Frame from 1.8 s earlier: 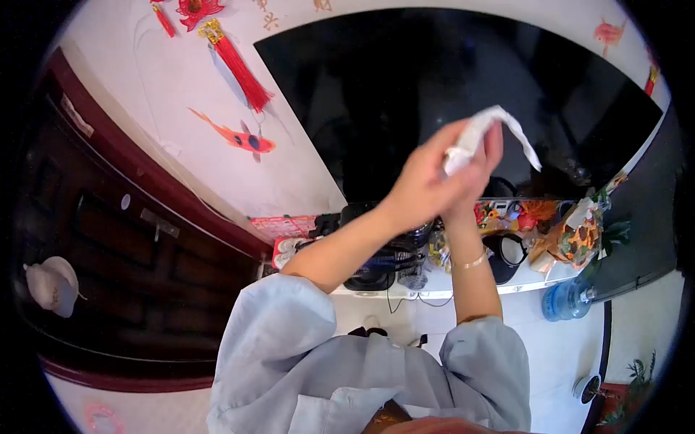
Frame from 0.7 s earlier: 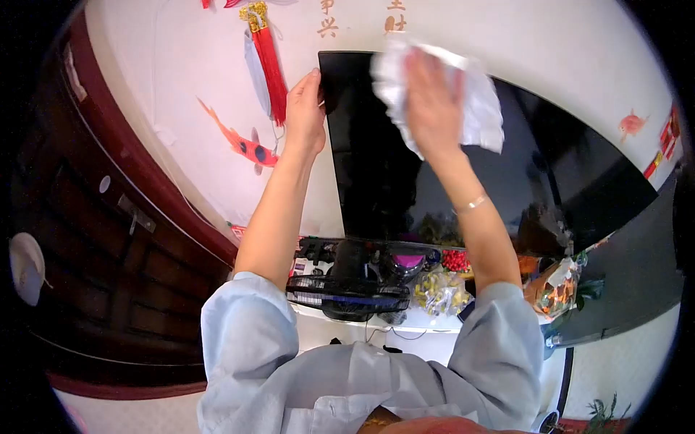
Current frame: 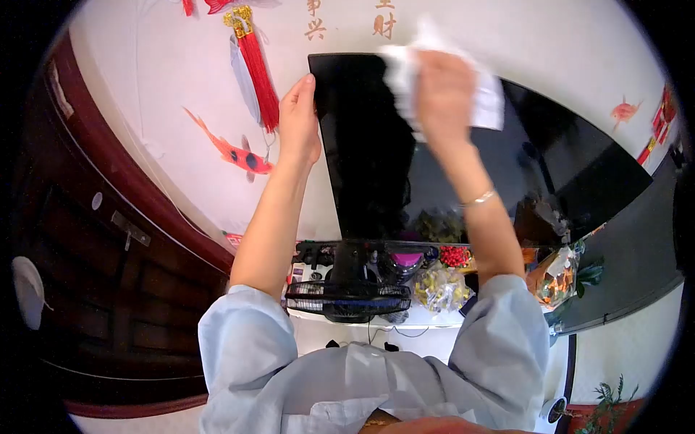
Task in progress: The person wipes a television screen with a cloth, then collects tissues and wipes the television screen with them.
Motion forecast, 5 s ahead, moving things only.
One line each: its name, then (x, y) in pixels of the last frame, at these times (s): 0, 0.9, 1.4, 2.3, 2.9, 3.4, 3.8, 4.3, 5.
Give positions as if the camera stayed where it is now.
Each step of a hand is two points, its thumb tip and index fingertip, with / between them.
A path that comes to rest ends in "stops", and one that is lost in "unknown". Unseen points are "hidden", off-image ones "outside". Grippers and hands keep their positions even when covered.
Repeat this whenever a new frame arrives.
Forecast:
white wiping tissue: (443, 82) (589, 133) (471, 107) (383, 180) (546, 144) (555, 135) (598, 147) (628, 174) (639, 177)
left hand: (307, 78)/(325, 77) (304, 76)/(315, 71) (307, 76)/(320, 69) (313, 72)/(331, 74) (302, 77)/(317, 74) (298, 78)/(313, 78) (298, 79)/(296, 69) (602, 152)/(611, 134) (596, 147)/(610, 132)
right hand: (427, 79)/(421, 50) (587, 133)/(603, 118) (463, 113)/(470, 77) (369, 196)/(358, 184) (530, 154)/(545, 135) (535, 142)/(555, 124) (578, 150)/(594, 134) (615, 174)/(629, 166) (643, 175)/(652, 172)

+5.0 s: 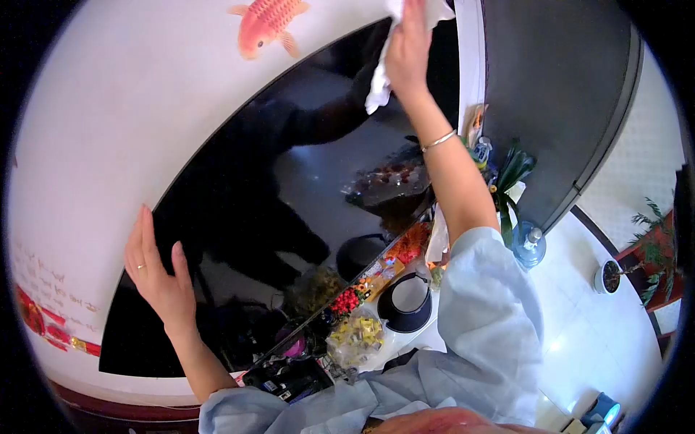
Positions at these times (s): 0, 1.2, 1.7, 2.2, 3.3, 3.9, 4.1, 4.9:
white wiping tissue: (395, 41) (435, 151) (361, 127) (379, 194) (398, 220) (429, 181) (432, 180) (286, 154)
left hand: (170, 241)/(146, 209) (175, 237)/(153, 206) (179, 239)/(157, 206) (182, 245)/(157, 211) (180, 251)/(152, 218) (171, 253)/(144, 219) (166, 258)/(139, 224) (175, 253)/(155, 221)
right hand: (400, 27)/outside (440, 149)/(456, 131) (365, 117)/(379, 84) (389, 185)/(405, 158) (410, 211)/(425, 200) (438, 175)/(443, 171) (439, 178)/(441, 174) (265, 177)/(274, 146)

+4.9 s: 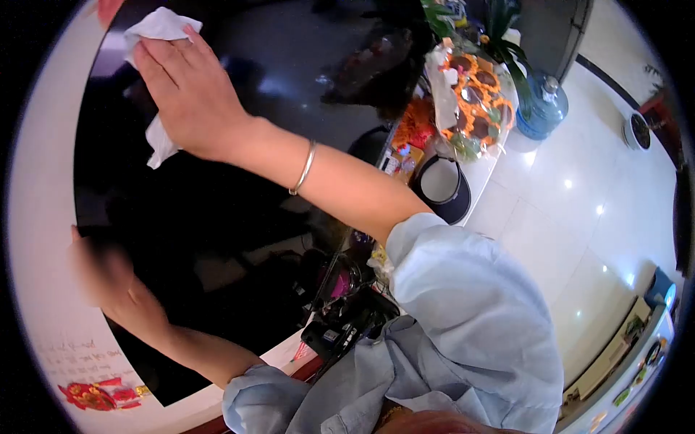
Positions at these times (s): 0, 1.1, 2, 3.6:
white wiping tissue: (161, 60) (318, 144) (353, 186) (298, 297)
left hand: (102, 247)/(74, 226) (103, 254)/(80, 225) (102, 250)/(84, 227) (143, 383)/(139, 376)
right hand: (153, 100)/(141, 61) (307, 147)/(314, 126) (348, 190)/(362, 167) (309, 292)/(302, 296)

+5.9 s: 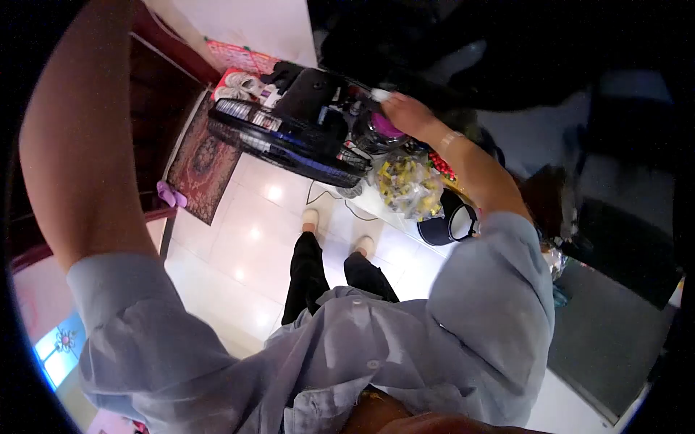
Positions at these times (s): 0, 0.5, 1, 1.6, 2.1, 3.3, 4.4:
white wiping tissue: hidden hidden (407, 40) (500, 98) (491, 135) (543, 193) (448, 325)

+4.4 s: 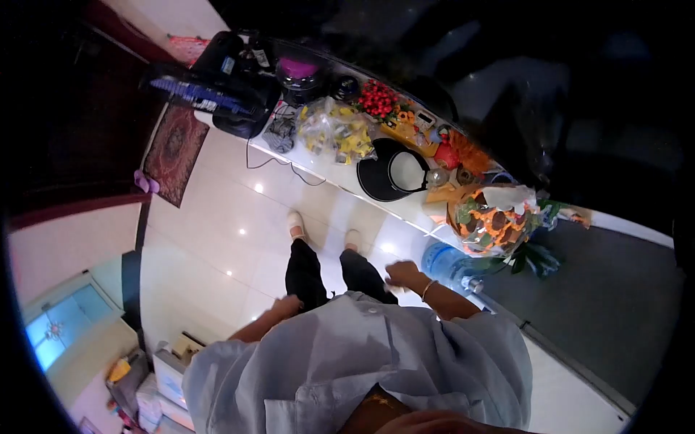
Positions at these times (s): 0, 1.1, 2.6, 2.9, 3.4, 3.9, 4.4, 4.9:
white wiping tissue: (395, 286) (404, 141) (485, 107) (466, 109) (411, 56) (399, 51) (390, 23) (384, 29)
left hand: (301, 309)/(300, 305) (374, 79)/(379, 74) (372, 69)/(371, 57) (371, 69)/(370, 57) (371, 71)/(371, 60) stops
right hand: (386, 281)/(389, 276) (411, 142)/(415, 132) (476, 105)/(480, 94) (468, 104)/(461, 90) (394, 49)/(375, 34) (387, 46)/(364, 31) (375, 21)/(350, 2) (372, 22)/(348, 6)

